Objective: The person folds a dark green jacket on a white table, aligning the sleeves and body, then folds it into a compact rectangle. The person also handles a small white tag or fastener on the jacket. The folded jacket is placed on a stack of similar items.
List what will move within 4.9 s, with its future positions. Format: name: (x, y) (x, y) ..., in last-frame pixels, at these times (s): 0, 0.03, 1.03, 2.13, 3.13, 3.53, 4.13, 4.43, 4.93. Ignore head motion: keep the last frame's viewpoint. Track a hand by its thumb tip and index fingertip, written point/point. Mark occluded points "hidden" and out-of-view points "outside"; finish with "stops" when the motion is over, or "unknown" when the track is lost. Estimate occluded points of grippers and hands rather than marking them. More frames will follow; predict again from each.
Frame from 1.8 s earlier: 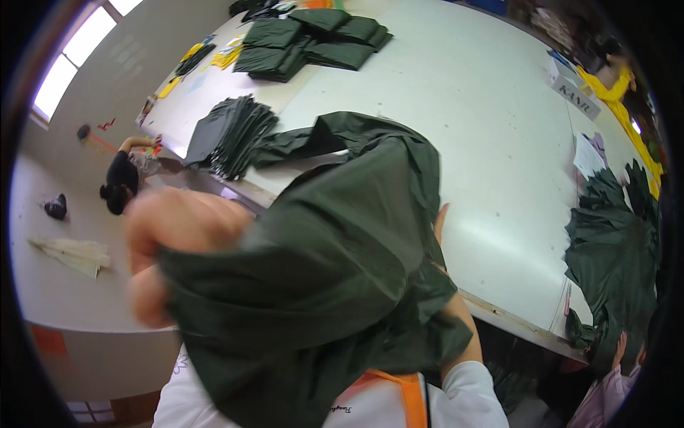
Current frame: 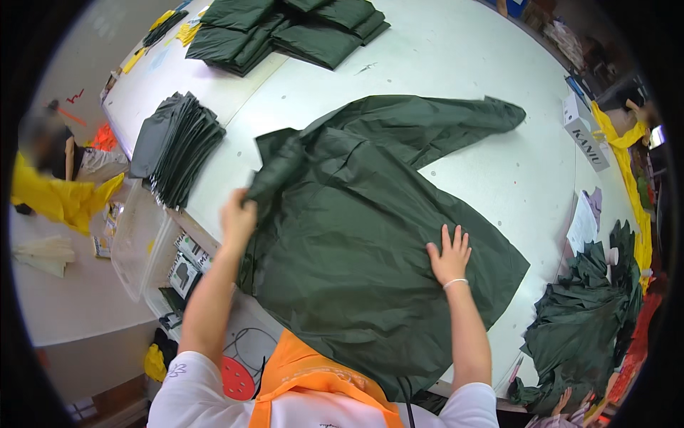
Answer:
dark green jacket: (363, 241) (357, 240) (372, 195) (350, 194) (378, 227) (395, 259) (374, 271) (389, 205) (393, 222)
left hand: (233, 200)/(226, 185) (213, 191)/(208, 179) (330, 37)/(326, 43) (279, 167)/(270, 139) (219, 267)/(226, 272) (198, 253)/(208, 253) (183, 295)/(200, 298) (169, 125)/(210, 117) (271, 196)/(263, 194)
right hand: (442, 238)/(452, 228) (451, 233)/(455, 229) (558, 247)/(551, 245) (416, 223)/(435, 201) (457, 358)/(456, 364) (490, 379)/(486, 382) (463, 397)/(465, 392) (553, 308)/(543, 303) (506, 334)/(505, 332)

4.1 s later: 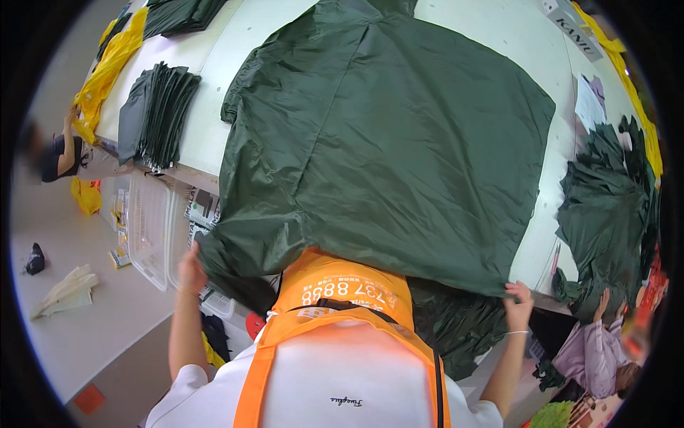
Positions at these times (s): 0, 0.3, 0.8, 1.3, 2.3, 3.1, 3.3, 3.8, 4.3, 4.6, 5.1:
dark green jacket: (385, 155) (386, 100) (393, 108) (364, 116) (333, 116) (385, 122) (388, 123) (379, 114) (369, 117) (368, 116) (368, 101)
left hand: (193, 241)/(211, 239) (140, 57)/(178, 40) (262, 114)/(254, 117) (225, 152)/(215, 162) (227, 158)/(220, 161) (312, 149)/(301, 117) (326, 146)/(324, 106) (331, 161)/(333, 121) (258, 34)/(251, 43) (313, 24)/(317, 35) (261, 19)/(265, 22)
right hand: (508, 296)/(510, 289) (581, 187)/(569, 184) (538, 222)/(537, 221) (536, 202)/(532, 211) (484, 185)/(471, 162) (517, 240)/(518, 216) (516, 217)/(512, 212) (487, 190)/(496, 167) (484, 72)/(476, 54) (482, 82)/(484, 74) (524, 109)/(520, 93)

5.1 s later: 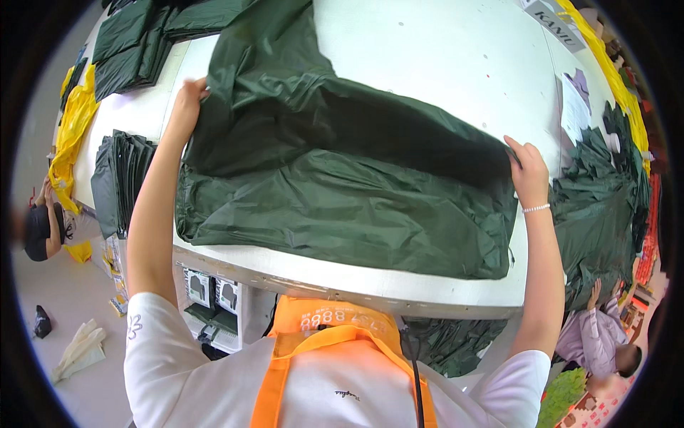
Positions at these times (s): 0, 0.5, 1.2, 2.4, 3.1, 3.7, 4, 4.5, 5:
dark green jacket: (342, 182) (342, 221) (314, 212) (337, 214) (384, 209) (385, 204) (401, 205) (402, 207) (378, 222)
left hand: (209, 86)/(215, 84) (231, 227)/(219, 216) (276, 249)/(268, 236) (233, 155)/(228, 134) (328, 208)/(312, 162) (273, 161)/(257, 138) (238, 144)/(225, 143) (443, 238)/(456, 207) (381, 192)/(406, 196)
right hand: (511, 155)/(508, 139) (430, 279)/(432, 259) (262, 64)/(269, 66) (558, 425)/(564, 421) (526, 191)/(524, 201) unknown

